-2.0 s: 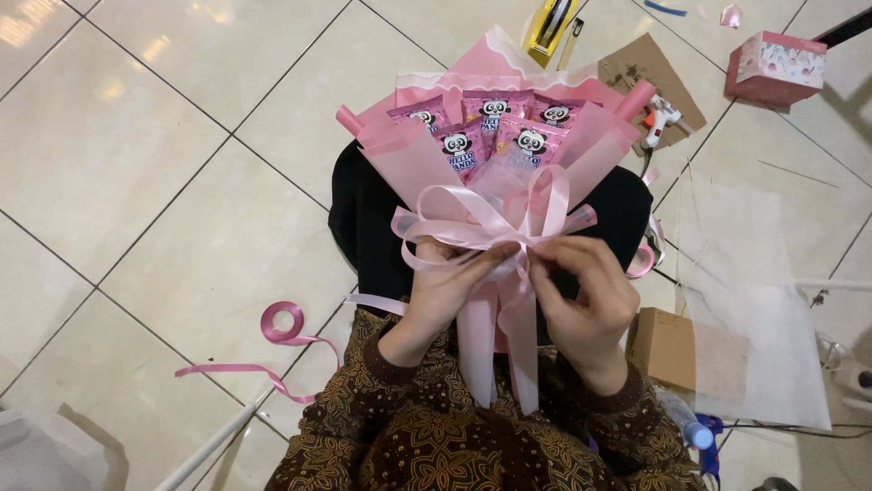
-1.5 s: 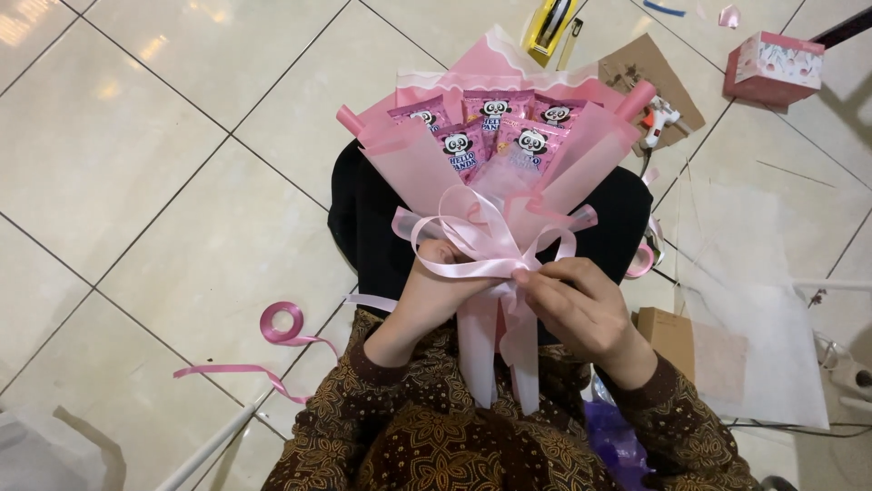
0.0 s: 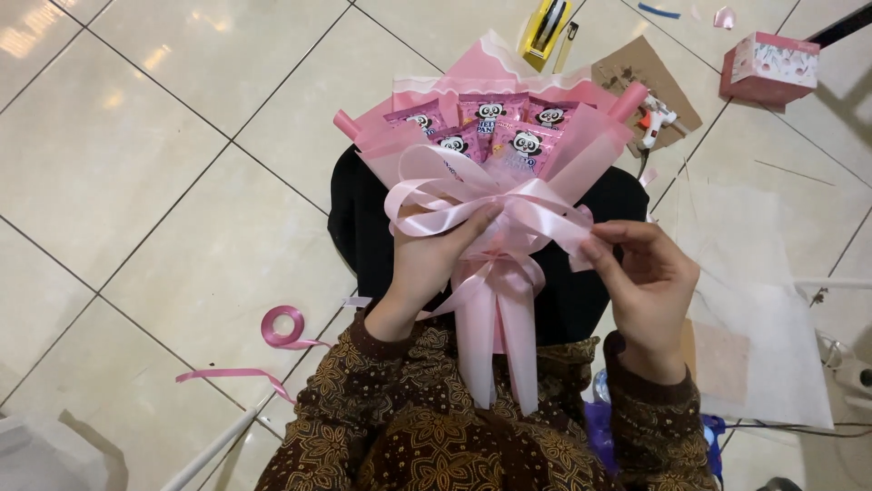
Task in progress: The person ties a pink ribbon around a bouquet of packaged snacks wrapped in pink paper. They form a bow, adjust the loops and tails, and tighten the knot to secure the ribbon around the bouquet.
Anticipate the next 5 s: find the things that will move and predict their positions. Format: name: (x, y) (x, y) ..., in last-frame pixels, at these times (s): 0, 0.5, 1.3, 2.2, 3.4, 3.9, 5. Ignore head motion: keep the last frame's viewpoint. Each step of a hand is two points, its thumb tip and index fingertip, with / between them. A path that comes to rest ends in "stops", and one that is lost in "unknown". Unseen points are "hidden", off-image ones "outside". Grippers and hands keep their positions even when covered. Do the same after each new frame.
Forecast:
light pink ribbon bow: (484, 202) (482, 191) (481, 182) (490, 188) (484, 178) (481, 195) (484, 204)
left hand: (510, 212)/(491, 210) (506, 195)/(485, 190) (484, 185)/(473, 185) (502, 197)/(494, 197) (486, 209)/(479, 207) (491, 204)/(472, 188) (501, 219)/(491, 232)
right hand: (580, 244)/(598, 228) (583, 232)/(606, 202) (572, 256)/(589, 248) (495, 238)/(516, 214) (612, 94)/(577, 83) (524, 211)/(536, 210) (503, 210)/(523, 230)

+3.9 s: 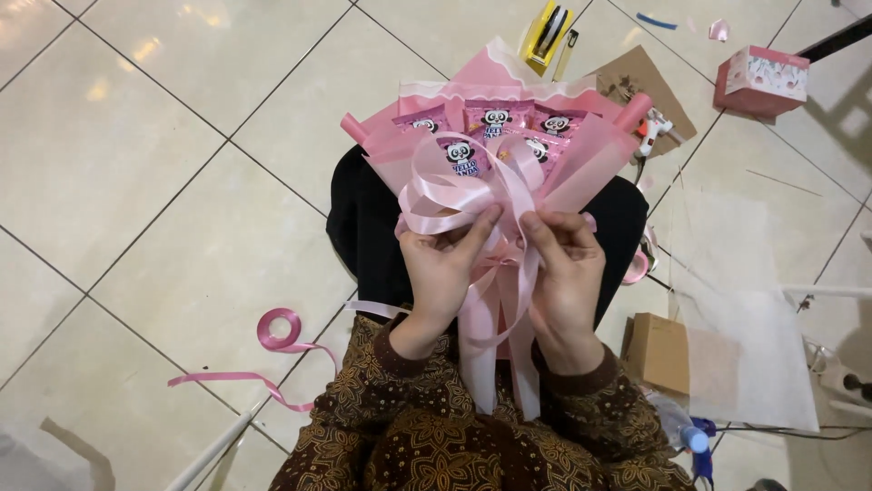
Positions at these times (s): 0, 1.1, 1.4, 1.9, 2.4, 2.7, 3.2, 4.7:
light pink ribbon bow: (488, 202) (492, 211) (482, 176) (511, 220) (514, 228) (504, 217) (501, 220) (513, 208)
left hand: (499, 211)/(479, 195) (510, 226)/(499, 239) (496, 174)/(485, 181) (519, 235)/(506, 222) (516, 244)/(488, 210) (505, 216)/(480, 205) (507, 218)/(485, 204) (521, 215)/(507, 210)
right hand: (530, 218)/(541, 217) (509, 217)/(529, 237) (490, 227)/(517, 220) (519, 276)/(494, 213) (521, 231)/(528, 226) (548, 217)/(555, 222) (522, 240)/(535, 219) (514, 212)/(525, 198)

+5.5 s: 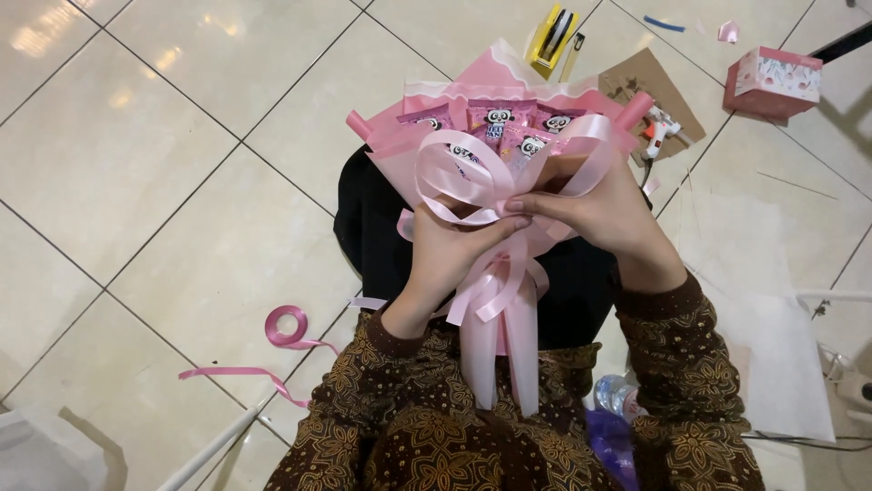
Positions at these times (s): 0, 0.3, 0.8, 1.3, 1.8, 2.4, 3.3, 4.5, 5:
light pink ribbon bow: (504, 199) (502, 200) (511, 191) (511, 194) (502, 294) (497, 259) (497, 260) stops
left hand: (523, 224)/(501, 189) (516, 224)/(493, 194) (506, 215)/(493, 205) (516, 230)/(504, 222) (456, 388)/(463, 366) (476, 308)/(501, 288) (463, 307)/(502, 271) (476, 296)/(497, 274) (478, 294)/(498, 273)
right hand: (499, 212)/(512, 195) (495, 206)/(510, 195) (508, 189)/(527, 173) (509, 196)/(527, 181) (501, 299)/(514, 286) (495, 262)/(510, 258) (496, 258)/(516, 263) (545, 326)/(540, 318) (538, 274)/(542, 259)

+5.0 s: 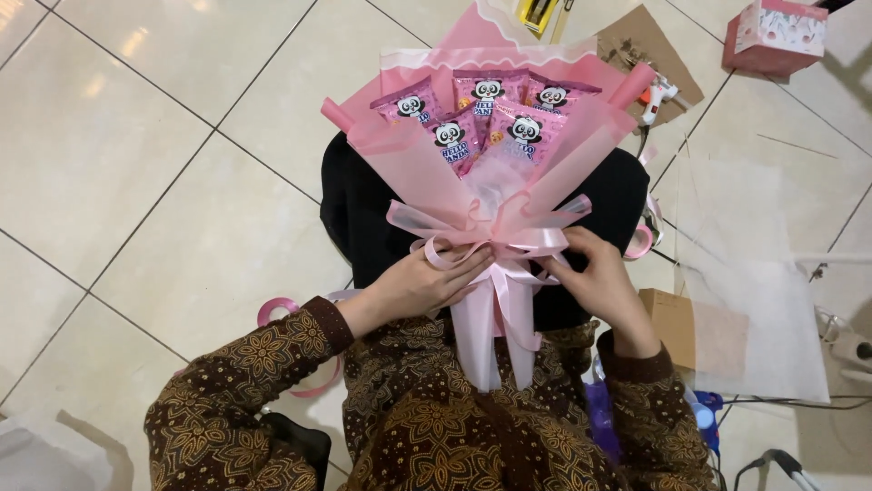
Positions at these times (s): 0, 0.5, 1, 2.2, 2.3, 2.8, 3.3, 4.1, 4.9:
light pink tying ribbon: (504, 281) (504, 281) (486, 245) (539, 315) (539, 316) (503, 341) (500, 312) (494, 336) (513, 285)
left hand: (474, 284)/(494, 261) (476, 286)/(495, 265) (475, 280)/(500, 264) (482, 273)/(491, 255) (482, 272)/(491, 255) (485, 263)/(491, 255) (486, 257)/(485, 260) (481, 259)/(486, 257) (470, 289)/(493, 258)
right hand: (536, 261)/(540, 244) (543, 244)/(543, 233) (501, 205)/(494, 195) (597, 382)/(594, 360) (602, 374)/(601, 356) (523, 391)/(507, 374) (510, 344)/(523, 335) (503, 353)/(505, 358) (528, 286)/(528, 280)

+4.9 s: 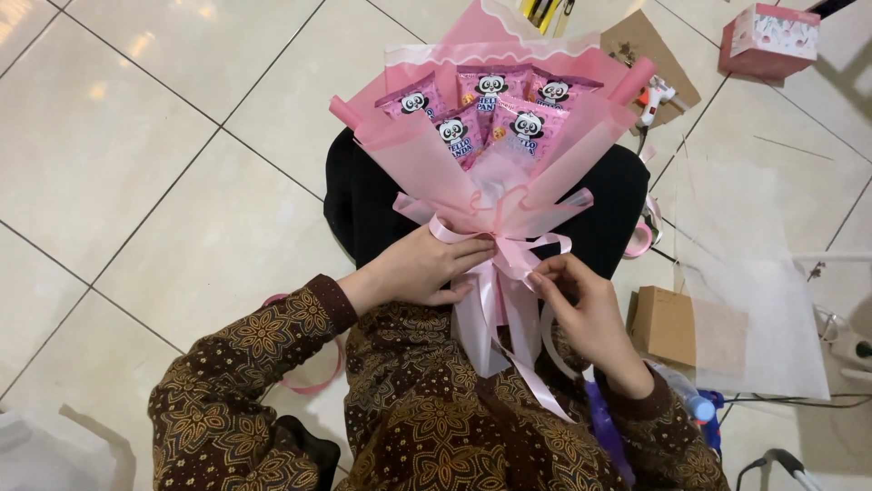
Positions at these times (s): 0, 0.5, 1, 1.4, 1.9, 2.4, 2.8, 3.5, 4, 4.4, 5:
light pink tying ribbon: (518, 273) (501, 288) (504, 277) (525, 282) (535, 274) (541, 263) (541, 256) (529, 236) (542, 208) (557, 188) (558, 185)
left hand: (473, 283)/(496, 253) (477, 268)/(494, 253) (479, 263)/(494, 253) (472, 272)/(495, 256) (479, 273)/(501, 250) (488, 281)/(507, 246) (513, 272)/(516, 229) (493, 219)/(525, 205) (490, 205)/(523, 191) (542, 192)/(552, 189) (547, 157)/(549, 148)
right hand: (530, 279)/(531, 273) (507, 321)/(490, 307) (502, 290)/(486, 284) (518, 270)/(515, 265) (527, 258)/(521, 253) (532, 245)/(523, 242) (530, 235)/(527, 226) (540, 207)/(540, 196) (585, 133)/(581, 139) (561, 117)/(585, 117) (573, 167)/(583, 105)

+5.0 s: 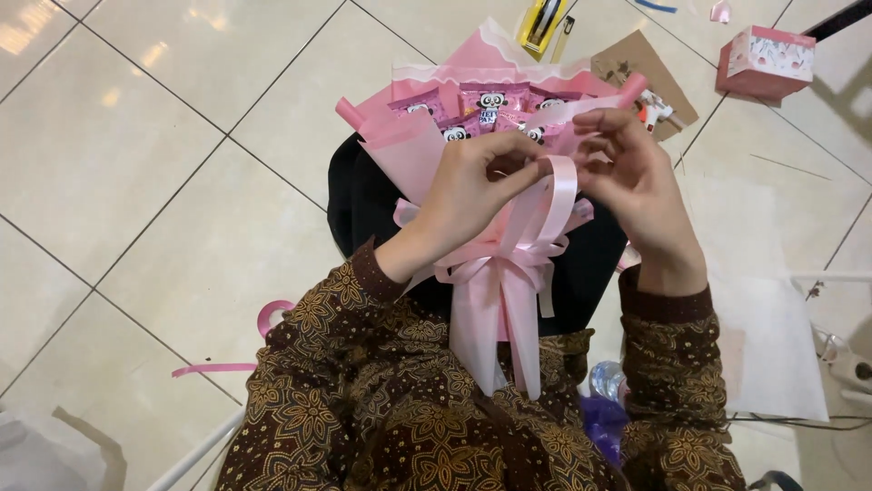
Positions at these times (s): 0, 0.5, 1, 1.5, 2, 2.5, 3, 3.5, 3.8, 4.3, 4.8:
light pink tying ribbon: (556, 191) (569, 184) (550, 183) (540, 185) (535, 191) (527, 206) (527, 209) (524, 218) (509, 237) (504, 243) (505, 244)
left hand: (545, 164)/(547, 155) (575, 205)/(569, 192) (555, 183)/(548, 175) (546, 185)/(546, 168) (539, 183)/(539, 174) (546, 211)/(553, 183) (540, 193)/(547, 182) (519, 184)/(533, 186) (510, 176)/(513, 166) (468, 139)/(508, 141) (480, 132)/(509, 132)
right hand: (571, 174)/(580, 115) (583, 142)/(566, 146) (575, 183)/(582, 173) (570, 221)/(573, 215) (551, 237)/(562, 233) (520, 221)/(561, 197) (534, 222)/(545, 195) (571, 231)/(563, 226) (554, 286)/(544, 281) (528, 340)/(531, 337) (522, 377)/(524, 372)

